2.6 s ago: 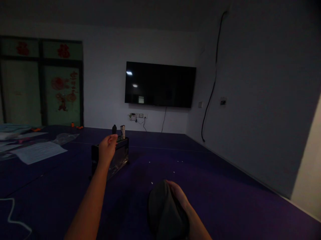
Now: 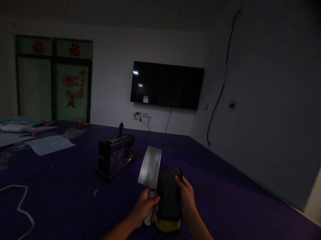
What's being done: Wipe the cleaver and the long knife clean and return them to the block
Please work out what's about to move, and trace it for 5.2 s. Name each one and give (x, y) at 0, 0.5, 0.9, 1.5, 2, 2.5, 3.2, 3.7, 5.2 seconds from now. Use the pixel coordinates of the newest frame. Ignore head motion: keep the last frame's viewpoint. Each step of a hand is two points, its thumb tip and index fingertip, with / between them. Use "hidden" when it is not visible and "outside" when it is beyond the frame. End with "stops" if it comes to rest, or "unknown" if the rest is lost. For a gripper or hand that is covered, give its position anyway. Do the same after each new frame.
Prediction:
steel cleaver with pale handle: (150, 176) (155, 178) (154, 180) (155, 180) (155, 180) (152, 178) (156, 181) (155, 180) (158, 183)
yellow and gray cloth: (169, 199) (172, 186) (172, 185) (167, 185) (171, 189) (171, 193) (171, 186) (173, 188) (178, 194)
left hand: (160, 197)/(157, 197) (162, 202)/(159, 201) (162, 203)/(158, 200) (162, 204)/(159, 202) (162, 204)/(159, 201) (161, 199)/(159, 203) (164, 206)/(159, 202) (163, 206)/(159, 203) (163, 210)/(160, 205)
right hand: (176, 178)/(174, 174) (167, 189)/(161, 178) (166, 194)/(158, 175) (164, 192)/(159, 181) (169, 195)/(156, 177) (164, 198)/(148, 189) (168, 198)/(157, 176) (170, 193)/(157, 177) (174, 194)/(162, 177)

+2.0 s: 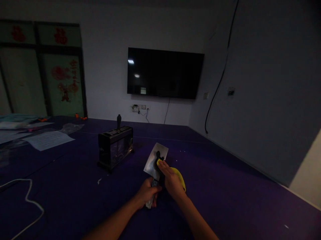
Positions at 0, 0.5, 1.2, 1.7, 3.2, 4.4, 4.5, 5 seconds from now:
yellow and gray cloth: (171, 175) (171, 178) (171, 172) (173, 173) (178, 178) stops
right hand: (169, 180)/(156, 164) (164, 183)/(149, 176) (168, 182)/(158, 164) (170, 178)/(157, 165) (173, 178)/(162, 164) (175, 178)/(164, 162) (175, 178)/(163, 162) (171, 181)/(158, 166)

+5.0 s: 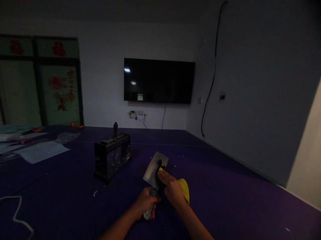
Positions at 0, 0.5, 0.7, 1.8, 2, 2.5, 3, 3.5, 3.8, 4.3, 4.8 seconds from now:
left hand: (161, 198)/(158, 196) (160, 199)/(159, 198) (161, 201)/(159, 198) (163, 206)/(159, 201) (163, 205)/(159, 201) (162, 202)/(160, 198) (161, 202)/(160, 205) (164, 205)/(161, 199) (165, 205)/(160, 200) (163, 203)/(161, 200) (163, 202)/(160, 206)
right hand: (169, 189)/(156, 174) (167, 191)/(153, 178) (169, 188)/(156, 176) (177, 176)/(172, 163) (176, 178)/(171, 165) (166, 188)/(156, 175) (162, 195)/(149, 186) (169, 186)/(157, 174) (172, 183)/(162, 168) (165, 190)/(154, 175) (162, 194)/(150, 180)

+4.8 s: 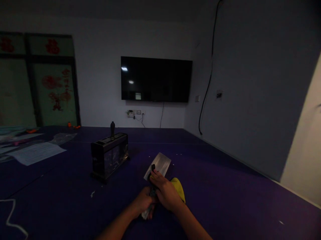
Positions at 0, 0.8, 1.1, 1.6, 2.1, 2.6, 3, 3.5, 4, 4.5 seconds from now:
steel cleaver with pale handle: (156, 174) (160, 180) (160, 180) (159, 178) (158, 175) (159, 173) (161, 175) stops
left hand: (160, 201)/(158, 205) (163, 208)/(158, 202) (161, 209)/(159, 201) (162, 205)/(157, 199) (160, 203)/(160, 199) (161, 202)/(158, 205) (162, 205)/(161, 200) (163, 205)/(161, 204) (161, 205)/(162, 201) (161, 207)/(162, 199)
right hand: (160, 193)/(148, 179) (173, 172)/(171, 160) (170, 172)/(169, 160) (164, 178)/(159, 166) (157, 186)/(150, 174) (155, 191)/(145, 181) (158, 182)/(151, 171) (155, 186)/(148, 174) (156, 184)/(149, 173) (159, 180)/(153, 168)

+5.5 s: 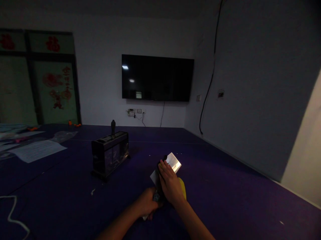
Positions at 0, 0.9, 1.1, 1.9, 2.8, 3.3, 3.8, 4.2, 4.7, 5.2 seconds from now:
steel cleaver with pale handle: (165, 175) (163, 172) (163, 172) (164, 172) (164, 179) (164, 174) (165, 180) stops
left hand: (162, 207)/(162, 198) (163, 204)/(162, 206) (162, 204)/(162, 205) (163, 204)/(163, 201) (162, 208)/(163, 199) (162, 207)/(163, 199) (161, 208)/(163, 201) stops
right hand: (163, 176)/(157, 165) (156, 186)/(147, 176) (155, 187)/(147, 177) (157, 186)/(148, 175) (168, 171)/(167, 159) (160, 179)/(155, 167) (172, 169)/(173, 158) (178, 167)/(179, 156) (174, 170)/(174, 158) (172, 170)/(172, 158)

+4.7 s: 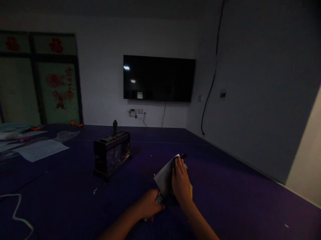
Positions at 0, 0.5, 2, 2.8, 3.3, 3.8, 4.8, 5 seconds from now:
steel cleaver with pale handle: (166, 180) (166, 181) (163, 172) (160, 171) (163, 171) (161, 171) (160, 171) (160, 176)
left hand: (162, 209)/(164, 203) (163, 209)/(164, 203) (163, 204)/(162, 206) (160, 201)/(159, 205) (163, 204)/(162, 200) (161, 200)/(161, 201) (162, 201)/(161, 199) (163, 204)/(161, 197)
right hand: (175, 170)/(175, 158) (173, 170)/(173, 159) (156, 188)/(147, 178) (155, 190)/(146, 180) (157, 184)/(150, 173) (156, 189)/(147, 179) (158, 186)/(149, 175) (162, 179)/(156, 168)

